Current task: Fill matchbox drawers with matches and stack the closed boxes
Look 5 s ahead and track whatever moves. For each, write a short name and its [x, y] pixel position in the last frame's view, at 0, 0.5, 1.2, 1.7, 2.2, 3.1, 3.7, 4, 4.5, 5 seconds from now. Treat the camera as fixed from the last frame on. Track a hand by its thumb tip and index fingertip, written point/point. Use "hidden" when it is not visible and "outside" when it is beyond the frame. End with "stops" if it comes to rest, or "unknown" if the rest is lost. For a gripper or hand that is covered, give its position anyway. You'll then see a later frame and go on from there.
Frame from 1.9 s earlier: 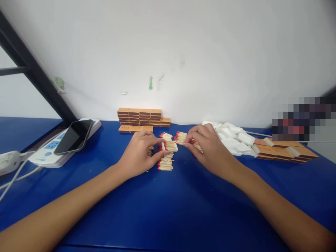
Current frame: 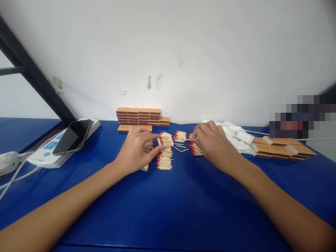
white matchbox drawer: [166, 141] [166, 141] [167, 144] [174, 151] [168, 140] [166, 141] [171, 145] [163, 135] stops
left hand: [163, 147]/[162, 139] [164, 148]/[162, 139] [165, 151]/[164, 141] [172, 158]/[172, 147] [166, 147]/[164, 138] [163, 147]/[162, 138] [168, 150]/[166, 141] [161, 141]/[157, 134] stops
right hand: [192, 138]/[193, 142] [187, 148]/[188, 150] [190, 144]/[191, 149] [180, 152]/[180, 153] [187, 142]/[181, 143] [185, 141]/[187, 144] [183, 139]/[182, 142] [183, 142]/[180, 143] [182, 143]/[180, 144] [181, 145]/[176, 146]

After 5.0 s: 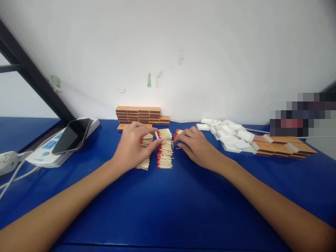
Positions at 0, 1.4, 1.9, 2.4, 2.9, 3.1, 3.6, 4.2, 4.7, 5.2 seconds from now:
white matchbox drawer: [163, 134] [164, 135] [171, 145] [176, 149] [174, 147] [172, 144] [163, 134] [163, 132] [166, 134] [165, 135]
orange matchbox sleeve: [165, 117] [165, 117] [165, 117] [165, 117] [165, 117] [165, 117] [163, 117] [177, 129] [179, 133] [175, 134]
left hand: [162, 140]/[158, 132] [161, 142]/[159, 133] [169, 152]/[167, 141] [172, 155]/[171, 144] [171, 154]/[170, 144] [169, 150]/[167, 141] [161, 140]/[158, 131] [159, 137]/[158, 128] [161, 140]/[160, 128] [165, 142]/[162, 130]
right hand: [181, 143]/[176, 145] [185, 147]/[187, 150] [183, 140]/[185, 142] [181, 145]/[178, 145] [183, 141]/[176, 142] [183, 127]/[182, 130] [163, 117]/[171, 120] [180, 128]/[185, 137] [182, 130]/[189, 140] [181, 133]/[186, 139]

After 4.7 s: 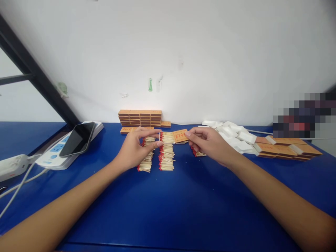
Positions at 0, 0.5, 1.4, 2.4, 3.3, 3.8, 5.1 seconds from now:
white matchbox drawer: [167, 137] [166, 137] [175, 147] hidden hidden hidden hidden
orange matchbox sleeve: [180, 136] [176, 137] [173, 147] [111, 127] [114, 130] stops
white matchbox drawer: [204, 129] [204, 129] [204, 129] [204, 129] [204, 129] [204, 128] [168, 138]
left hand: [163, 142]/[162, 131] [166, 145]/[164, 133] [171, 150]/[169, 140] [110, 126]/[109, 125] [123, 129]/[124, 126] [153, 144]/[150, 144] [165, 146]/[161, 137]
right hand: [183, 133]/[190, 143] [181, 136]/[187, 142] [178, 140]/[176, 139] [179, 138]/[179, 138] [208, 125]/[206, 127] [209, 127]/[208, 129] [186, 144]/[186, 146]

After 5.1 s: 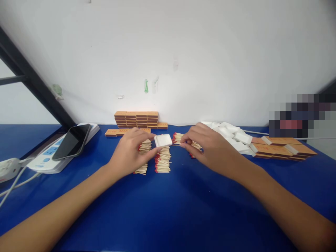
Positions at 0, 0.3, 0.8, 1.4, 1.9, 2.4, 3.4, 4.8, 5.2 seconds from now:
white matchbox drawer: [163, 140] [157, 135] [157, 137] [163, 146] [164, 146] [162, 144] [163, 146] [161, 141] [162, 143]
left hand: [160, 148]/[157, 139] [155, 143]/[151, 133] [155, 144]/[153, 135] [161, 153]/[159, 143] [162, 154]/[161, 143] [160, 152]/[158, 141] [161, 154]/[159, 143] [158, 148]/[155, 137] [159, 150]/[157, 140]
right hand: [181, 146]/[181, 148] [172, 158]/[173, 157] [172, 157]/[174, 161] [177, 147]/[178, 150] [182, 143]/[181, 147] [183, 145]/[181, 148] [184, 141]/[185, 146] [181, 148]/[182, 148] [182, 145]/[185, 149]

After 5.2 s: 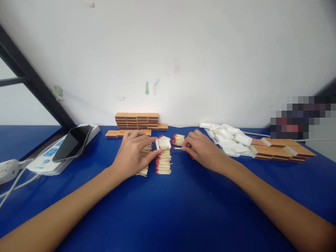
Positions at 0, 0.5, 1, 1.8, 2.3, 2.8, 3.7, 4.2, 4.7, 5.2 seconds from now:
white matchbox drawer: [163, 143] [171, 151] [162, 142] [164, 144] [164, 144] [164, 145] [165, 146] [169, 149] [168, 149] [165, 144]
small bunch of red-tipped matches: [178, 148] [171, 149] hidden hidden hidden hidden hidden hidden hidden hidden
left hand: [161, 151]/[158, 141] [169, 159]/[166, 146] [159, 150]/[157, 139] [161, 151]/[159, 141] [161, 152]/[159, 142] [161, 152]/[159, 142] [163, 154]/[161, 143] [167, 157]/[165, 145] [167, 156]/[164, 145] [163, 152]/[161, 142]
right hand: [183, 146]/[185, 150] [176, 148]/[177, 152] [184, 145]/[184, 147] [184, 146]/[183, 147] [183, 146]/[182, 147] [185, 148]/[188, 149] [184, 143]/[184, 146] [180, 142]/[180, 146] [176, 149]/[178, 153] [182, 144]/[181, 146]

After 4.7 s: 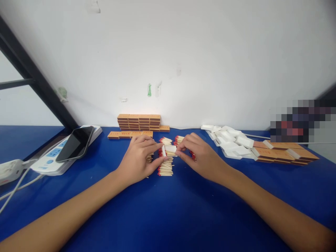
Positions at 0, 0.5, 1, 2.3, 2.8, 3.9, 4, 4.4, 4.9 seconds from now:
left hand: [169, 158]/[167, 147] [165, 154]/[163, 144] [165, 154]/[163, 144] [165, 155]/[164, 145] [171, 161]/[168, 148] [164, 154]/[163, 143] [164, 154]/[163, 142] [164, 154]/[163, 144] [166, 157]/[164, 146]
right hand: [179, 151]/[180, 155] [184, 146]/[183, 148] [185, 147]/[187, 151] [184, 147]/[186, 151] [178, 150]/[179, 153] [183, 152]/[184, 153] [182, 151]/[183, 153] [188, 148]/[188, 153] [187, 143]/[188, 148]

